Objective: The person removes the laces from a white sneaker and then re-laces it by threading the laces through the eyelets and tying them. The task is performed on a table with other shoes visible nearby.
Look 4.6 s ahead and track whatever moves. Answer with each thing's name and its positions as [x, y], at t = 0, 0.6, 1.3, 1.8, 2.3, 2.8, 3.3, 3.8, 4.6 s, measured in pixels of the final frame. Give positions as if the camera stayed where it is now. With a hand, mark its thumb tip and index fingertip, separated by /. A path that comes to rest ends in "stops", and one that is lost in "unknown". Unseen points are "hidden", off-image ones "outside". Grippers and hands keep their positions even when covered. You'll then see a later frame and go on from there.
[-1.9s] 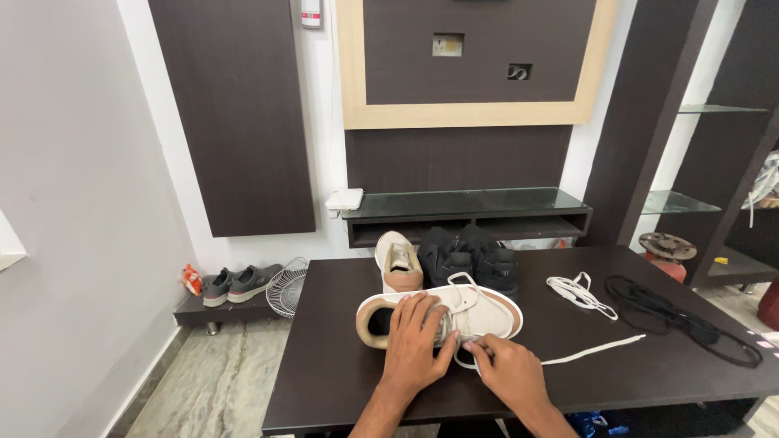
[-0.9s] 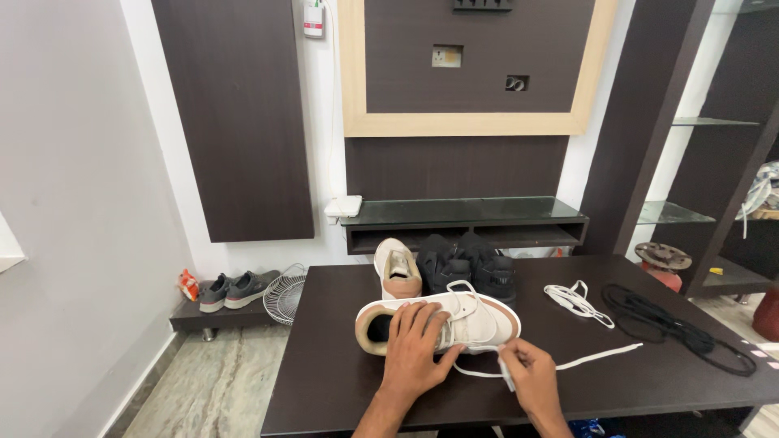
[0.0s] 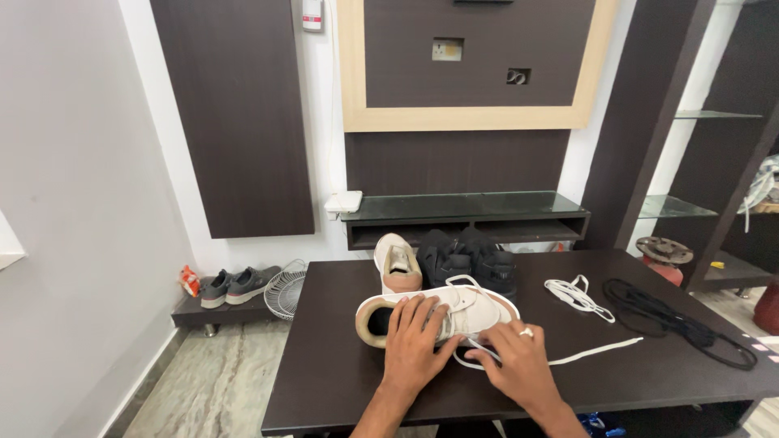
right hand: [474, 352]/[486, 344] [489, 347]/[494, 345] [475, 352]/[482, 336] [475, 347]/[479, 339] [490, 343]/[499, 339] [489, 339]/[494, 323] [474, 347]/[476, 340] [492, 340]/[494, 335] [492, 342]/[496, 336]

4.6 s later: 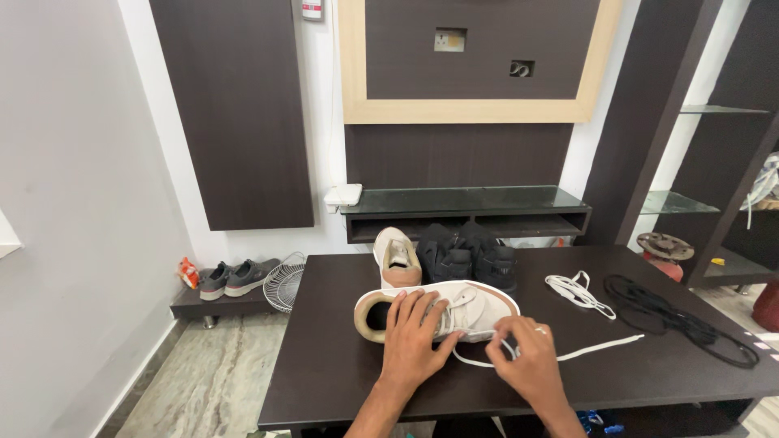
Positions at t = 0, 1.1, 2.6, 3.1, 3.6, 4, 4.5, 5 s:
left hand: [457, 333]/[444, 302] [458, 334]/[445, 303] [456, 333]/[445, 303] [436, 318]/[435, 302] stops
right hand: [492, 338]/[497, 332] [475, 346]/[482, 331] [476, 345]/[479, 335] [476, 348]/[480, 341] [489, 350]/[493, 342] [472, 350]/[481, 334] [474, 350]/[477, 340] [477, 354]/[482, 346]

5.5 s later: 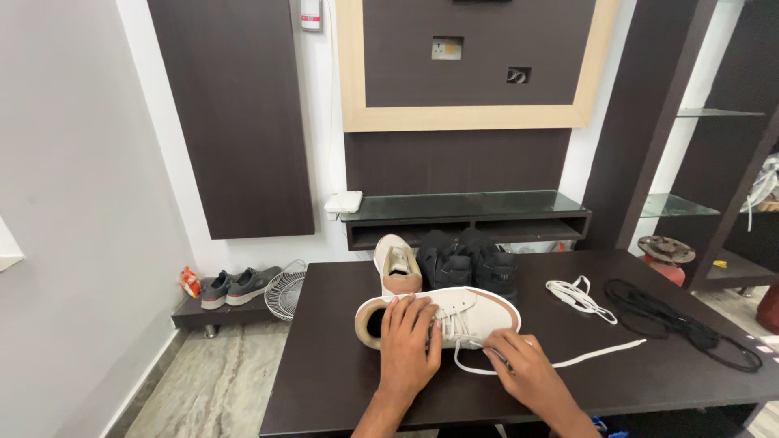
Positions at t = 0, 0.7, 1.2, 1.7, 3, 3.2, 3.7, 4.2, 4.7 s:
white shoelace: [463, 339] [474, 343] [474, 344] [478, 355] [478, 355] [485, 360] [487, 363] [507, 348] [492, 368]
right hand: [488, 357]/[488, 346] [570, 294]/[575, 289] [555, 294]/[551, 286] [575, 313]/[558, 303] [649, 354]/[648, 344] [629, 352]/[626, 335] [640, 348]/[638, 343] [715, 263]/[714, 261] [602, 245]/[605, 234]

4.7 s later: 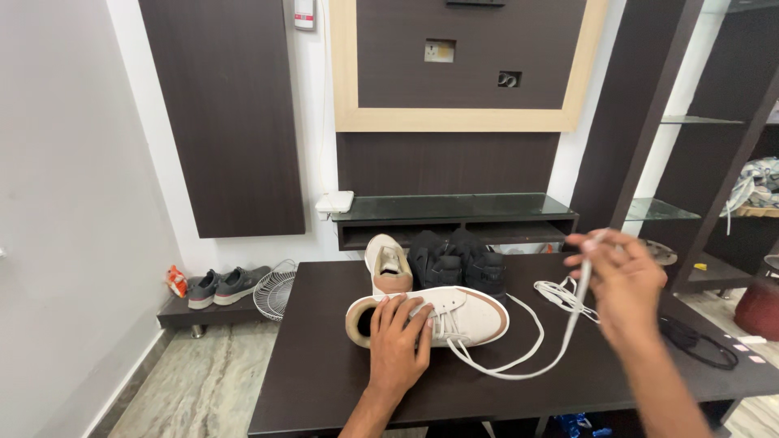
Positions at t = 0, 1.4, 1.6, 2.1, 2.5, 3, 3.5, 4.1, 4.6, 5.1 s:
white shoelace: [480, 364] [462, 347] stops
left hand: [428, 323]/[428, 307] [450, 314]/[444, 300] [450, 312]/[442, 303] [452, 310]/[445, 310] stops
right hand: [588, 245]/[591, 234] [466, 322]/[469, 317] [465, 323]/[469, 317] [460, 321]/[465, 318] [455, 320]/[461, 316] [454, 317]/[461, 315] [455, 318]/[461, 318] [456, 313]/[461, 311] [456, 321]/[461, 320] [456, 315]/[461, 312]

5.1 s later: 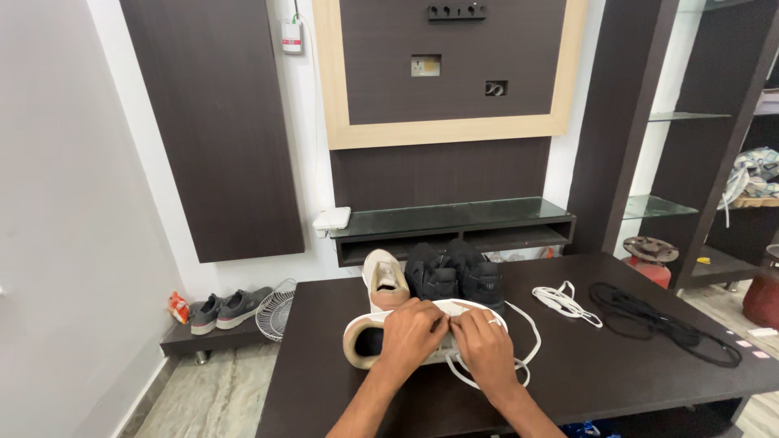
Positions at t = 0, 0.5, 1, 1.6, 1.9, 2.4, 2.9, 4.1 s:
left hand: [445, 318]/[438, 322] [445, 322]/[440, 323] [444, 326]/[442, 322] [431, 345]/[425, 315] [441, 355]/[425, 318] stops
right hand: [453, 327]/[458, 324] [457, 332]/[460, 316] [459, 325]/[461, 315] [452, 318]/[449, 314] [455, 311]/[452, 307] [480, 281]/[476, 282] [508, 272]/[505, 266] [469, 303]/[466, 304]

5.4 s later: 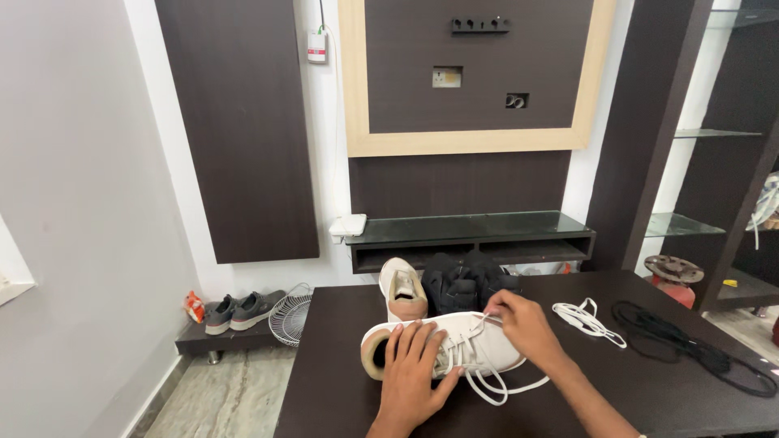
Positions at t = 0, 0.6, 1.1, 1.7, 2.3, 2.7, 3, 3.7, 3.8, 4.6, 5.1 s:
right hand: [499, 308]/[491, 308] [487, 320]/[480, 312] [494, 312]/[491, 312] [480, 315]/[477, 303] [515, 303]/[505, 297] [510, 298]/[500, 289] [478, 333]/[474, 326] [495, 304]/[490, 301] [506, 304]/[504, 299] [478, 387]/[484, 374] [481, 383]/[489, 383]

